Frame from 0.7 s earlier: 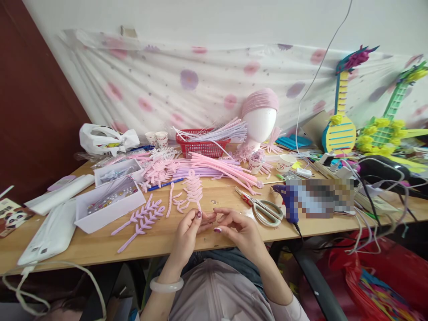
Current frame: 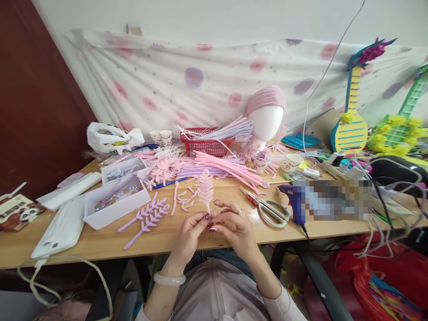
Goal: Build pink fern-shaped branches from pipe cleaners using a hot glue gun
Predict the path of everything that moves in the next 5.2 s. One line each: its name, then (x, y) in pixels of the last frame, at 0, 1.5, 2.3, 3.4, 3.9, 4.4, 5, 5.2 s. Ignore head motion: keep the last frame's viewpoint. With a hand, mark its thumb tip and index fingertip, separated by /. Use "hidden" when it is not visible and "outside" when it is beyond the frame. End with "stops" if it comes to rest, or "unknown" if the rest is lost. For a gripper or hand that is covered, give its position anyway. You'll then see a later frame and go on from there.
pink pipe-cleaner fern branch: (205, 189) (203, 190) (207, 191) (185, 195) (177, 191) (190, 193) (200, 193) (199, 194)
short pink pipe-cleaner piece: hidden hidden hidden hidden (197, 194) (212, 214) (219, 218) (218, 218)
left hand: (211, 216)/(216, 219) (211, 215)/(217, 215) (213, 217)/(220, 217) (199, 213)/(204, 213) (185, 211)/(190, 211) (203, 215)/(208, 214) (213, 219)/(217, 218) (213, 219)/(217, 218)
right hand: (214, 225)/(212, 223) (233, 211)/(234, 214) (226, 211)/(226, 212) (220, 212)/(221, 213) (201, 203)/(199, 204) (212, 217)/(217, 214) (223, 213)/(221, 230) (222, 219)/(221, 230)

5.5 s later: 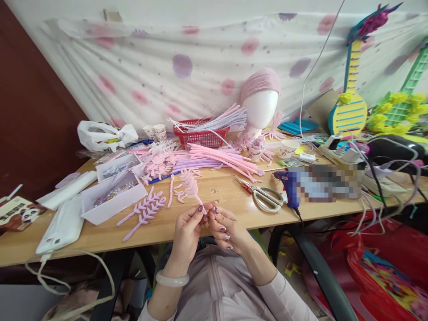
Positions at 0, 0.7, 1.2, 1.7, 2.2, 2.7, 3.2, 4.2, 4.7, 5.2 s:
short pink pipe-cleaner piece: (209, 208) (208, 208) (207, 210) (209, 210) (212, 202) (208, 206) (210, 208) (210, 204) (211, 204) (218, 199)
right hand: (214, 210)/(214, 218) (214, 206)/(213, 218) (212, 210)/(210, 217) (217, 211)/(214, 218) (220, 198)/(218, 217) (212, 200)/(212, 218) (212, 202)/(213, 207) (219, 197)/(218, 203) (219, 197)/(219, 204) (226, 193)/(225, 201)

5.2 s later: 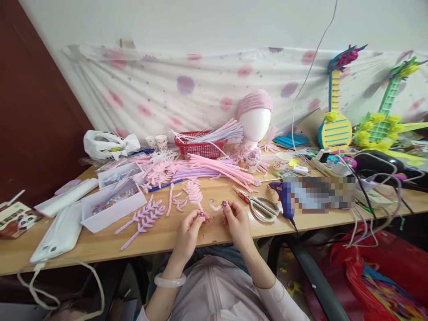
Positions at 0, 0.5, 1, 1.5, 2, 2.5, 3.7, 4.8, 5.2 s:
pink pipe-cleaner fern branch: (194, 193) (204, 193) (208, 194) (207, 194) (208, 193) (206, 193) (209, 194) (208, 195) (212, 196)
left hand: (204, 214)/(209, 221) (205, 216)/(209, 225) (207, 217)/(210, 226) (207, 218)/(211, 227) (206, 216)/(210, 225) (206, 217)/(210, 226) (208, 218)/(210, 229) stops
right hand: (224, 201)/(223, 210) (218, 199)/(217, 205) (217, 199)/(216, 206) (217, 200)/(216, 206) (219, 199)/(218, 204) (215, 202)/(216, 207) (216, 202)/(218, 209) (221, 199)/(218, 204) (230, 197)/(223, 187)

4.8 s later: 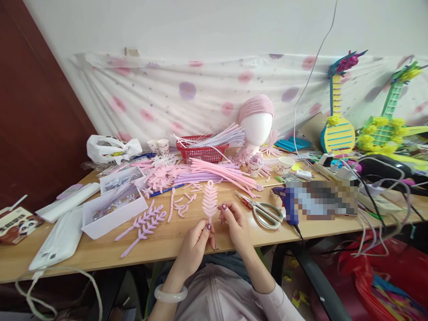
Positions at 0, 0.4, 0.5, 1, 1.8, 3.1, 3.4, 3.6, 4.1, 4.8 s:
blue hot glue gun: (288, 200) (288, 200) (288, 200) (288, 200) (288, 200) (288, 200) (288, 200) (282, 196) (240, 231) (233, 232)
left hand: (210, 225)/(213, 235) (212, 226)/(214, 238) (212, 227)/(214, 238) (212, 226)/(214, 238) (211, 226)/(214, 236) (206, 223)/(211, 231) (205, 222)/(211, 224) (206, 221)/(210, 222) (208, 222)/(211, 227) (209, 223)/(212, 227)
right hand: (224, 206)/(221, 211) (233, 203)/(226, 192) (233, 203)/(225, 193) (237, 202)/(226, 198) (236, 203)/(225, 205) (271, 216)/(266, 229) unknown

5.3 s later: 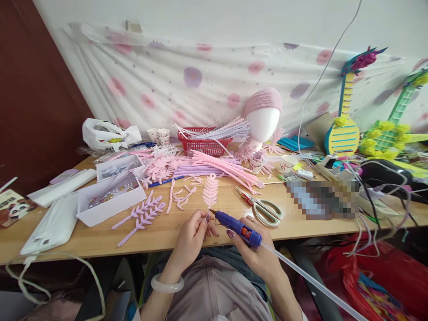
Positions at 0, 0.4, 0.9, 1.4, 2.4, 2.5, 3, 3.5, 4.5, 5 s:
pink pipe-cleaner fern branch: (211, 191) (211, 191) (207, 190) (164, 182) (201, 186) (202, 187) (209, 188) (204, 186) (207, 188) (213, 191)
blue hot glue gun: (237, 228) (293, 200) (290, 199) stops
short pink pipe-cleaner piece: hidden hidden hidden (190, 190) (212, 214) (213, 213) (215, 216) (221, 205) (222, 211) (214, 205)
left hand: (208, 217)/(211, 222) (209, 217)/(211, 222) (208, 214)/(210, 220) (172, 208)/(174, 211) (207, 211)/(210, 211) (208, 211)/(211, 211) (212, 214)/(215, 215) (208, 210)/(209, 212) (210, 212)/(212, 216) (213, 216)/(216, 219)
right hand: (228, 230)/(240, 242) (279, 198)/(282, 212) (287, 212)/(299, 221) (184, 211)/(181, 209) (216, 213)/(215, 215) (217, 212)/(216, 216) (215, 214)/(214, 218) (227, 204)/(225, 208) (228, 208)/(227, 211) (219, 203)/(218, 207)

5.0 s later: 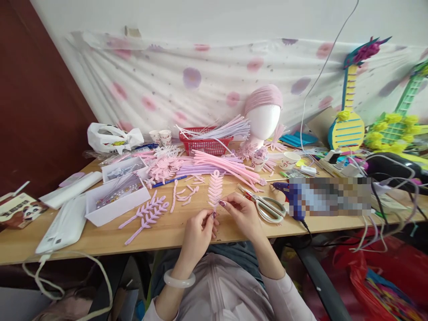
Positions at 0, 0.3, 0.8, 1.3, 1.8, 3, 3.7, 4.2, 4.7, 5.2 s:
right hand: (221, 201)/(221, 205) (221, 201)/(221, 204) (223, 201)/(222, 202) (223, 199)/(222, 203) (223, 202)/(221, 206) (226, 200)/(224, 203) (225, 200)/(224, 205) (287, 210)/(303, 227) (280, 192)/(282, 197) unknown

